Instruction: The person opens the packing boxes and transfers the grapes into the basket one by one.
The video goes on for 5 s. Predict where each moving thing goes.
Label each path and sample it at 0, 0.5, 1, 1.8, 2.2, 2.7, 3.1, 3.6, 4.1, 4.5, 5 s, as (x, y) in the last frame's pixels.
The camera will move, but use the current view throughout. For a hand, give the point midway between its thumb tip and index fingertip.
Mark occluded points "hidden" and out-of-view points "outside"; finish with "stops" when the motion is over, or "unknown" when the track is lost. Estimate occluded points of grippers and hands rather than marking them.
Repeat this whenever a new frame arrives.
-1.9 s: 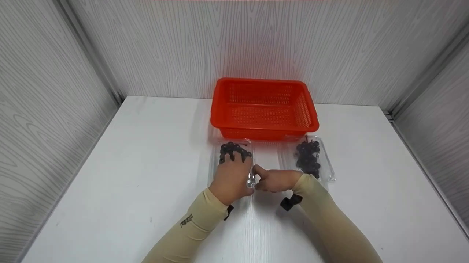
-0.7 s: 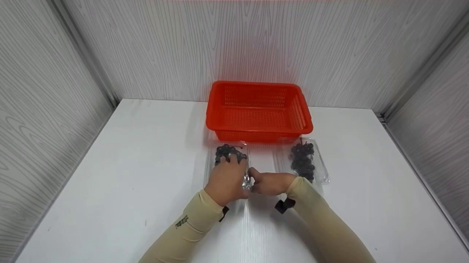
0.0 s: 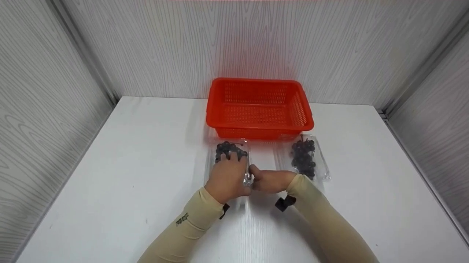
left hand: (243, 172) (245, 171) (245, 168) (248, 167) (246, 165) (246, 165) (245, 166) (244, 165) (244, 163) (243, 160) (241, 160)

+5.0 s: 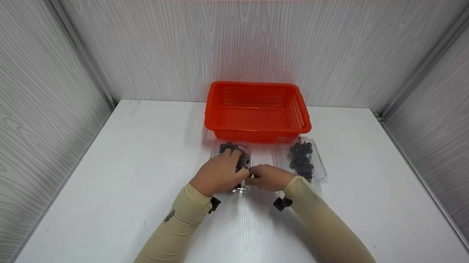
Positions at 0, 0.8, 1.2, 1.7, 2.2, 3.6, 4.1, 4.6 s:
left hand: (239, 162) (242, 163) (243, 163) (244, 169) (245, 170) (246, 171) (250, 169) (250, 171)

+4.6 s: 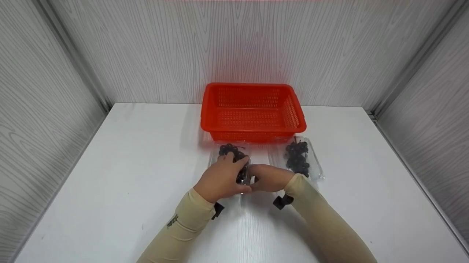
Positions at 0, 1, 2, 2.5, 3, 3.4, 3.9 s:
left hand: (247, 171) (247, 171) (246, 169) (244, 160) (219, 145) (201, 138) (170, 138)

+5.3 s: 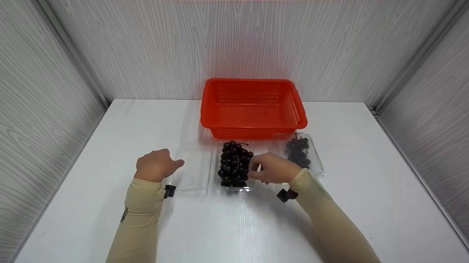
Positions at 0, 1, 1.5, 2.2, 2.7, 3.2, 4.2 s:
left hand: (172, 157) (207, 152) (209, 158) (210, 160) stops
right hand: (248, 173) (235, 161) (231, 164) (232, 168) (230, 170) stops

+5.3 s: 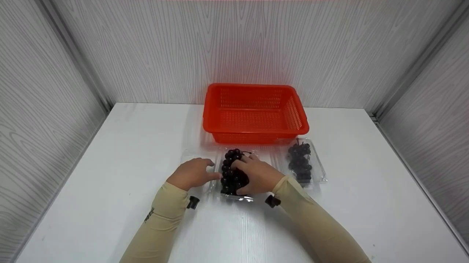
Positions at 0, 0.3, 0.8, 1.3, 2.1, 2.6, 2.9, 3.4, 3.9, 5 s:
bunch of dark grapes: (235, 172) (235, 173) (235, 173) (235, 173) (236, 172) (236, 172) (236, 172) (235, 170) (235, 168) (235, 162)
right hand: (231, 178) (231, 177) (232, 175) (231, 174) (231, 172) (231, 172) (232, 172) (232, 170) (234, 166) (234, 160)

